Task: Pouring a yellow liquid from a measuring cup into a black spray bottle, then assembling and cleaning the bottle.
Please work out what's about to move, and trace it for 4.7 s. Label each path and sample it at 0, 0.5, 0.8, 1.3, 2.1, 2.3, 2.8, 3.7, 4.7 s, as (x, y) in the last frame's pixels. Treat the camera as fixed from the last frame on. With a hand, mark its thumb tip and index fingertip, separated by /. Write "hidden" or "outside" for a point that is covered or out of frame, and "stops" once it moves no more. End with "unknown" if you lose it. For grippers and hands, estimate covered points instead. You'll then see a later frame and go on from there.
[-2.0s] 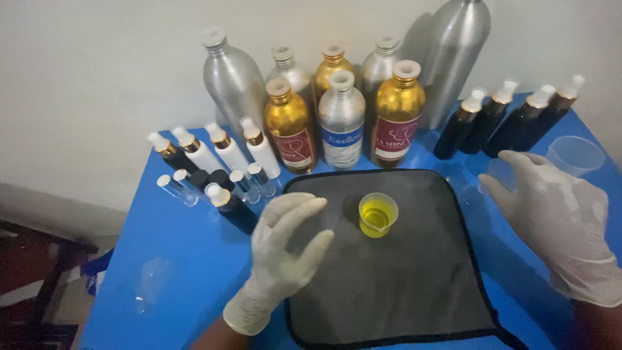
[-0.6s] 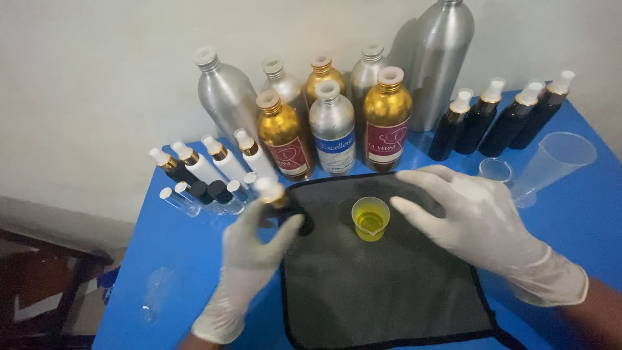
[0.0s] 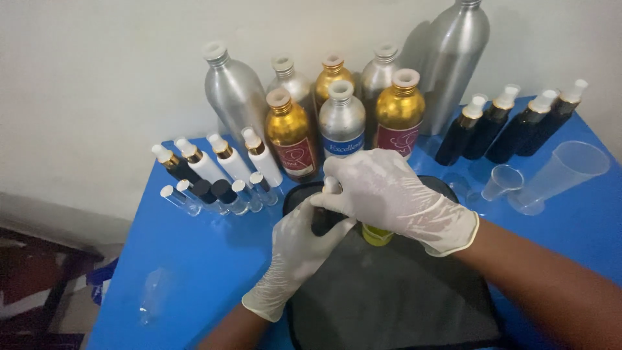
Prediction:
white and gold spray pump with tube: (331, 188) (325, 197) (328, 198) (328, 190) (329, 196) (330, 192) (326, 201) (478, 122) (426, 213)
left hand: (350, 220)/(333, 204) (344, 224)/(326, 199) (342, 226)/(325, 205) (344, 226)/(323, 206) (342, 225)/(323, 202) (346, 226)/(328, 210) (347, 230)/(325, 204) (342, 223)/(324, 206) (346, 235)/(327, 207)
right hand: (314, 203)/(339, 189) (318, 219)/(335, 198) (318, 218)/(320, 179) (311, 204)/(336, 186) (333, 205)/(312, 180) (309, 206)/(338, 182) (326, 206)/(322, 201) (479, 135)/(469, 110) (438, 241)/(420, 218)

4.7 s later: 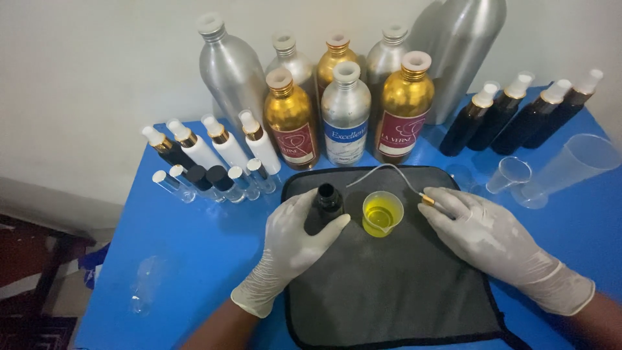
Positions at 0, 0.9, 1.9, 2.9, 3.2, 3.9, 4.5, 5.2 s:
black spray bottle: (326, 207) (330, 208) (334, 206) (372, 204) stops
small clear measuring cup: (382, 214) (382, 214) (409, 200) (448, 156) (448, 154) (418, 156) stops
left hand: (345, 222)/(325, 193) (350, 224)/(329, 194) (351, 219)/(334, 187) (387, 223)/(371, 190) stops
right hand: (438, 230)/(421, 206) (388, 242)/(391, 188) (389, 219)/(398, 179) (405, 180)/(427, 136) (402, 182)/(426, 134) stops

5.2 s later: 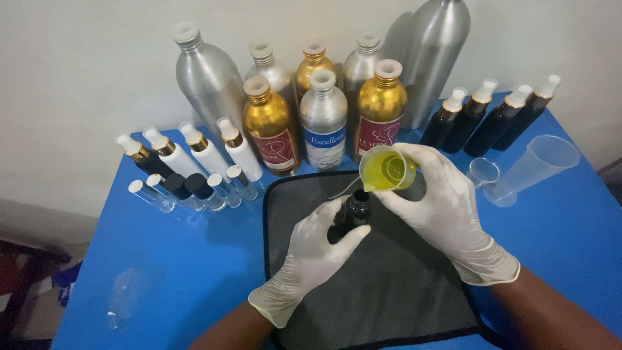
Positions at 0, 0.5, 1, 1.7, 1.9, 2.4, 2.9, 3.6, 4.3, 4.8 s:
right hand: (377, 189)/(397, 148) (378, 189)/(399, 145) (382, 188)/(403, 144) (383, 187)/(406, 142) stops

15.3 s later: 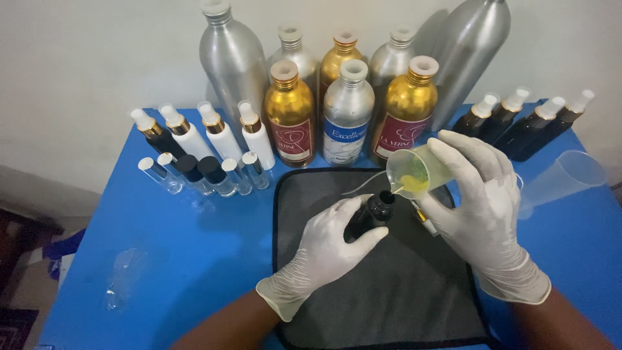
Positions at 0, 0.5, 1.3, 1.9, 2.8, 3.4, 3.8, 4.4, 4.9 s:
right hand: (410, 191)/(434, 144) (411, 191)/(433, 143) (411, 188)/(431, 144) (409, 191)/(429, 145) (409, 190)/(428, 147) (408, 192)/(424, 149) (409, 194)/(423, 151) (409, 189)/(416, 155) (411, 186)/(400, 163)

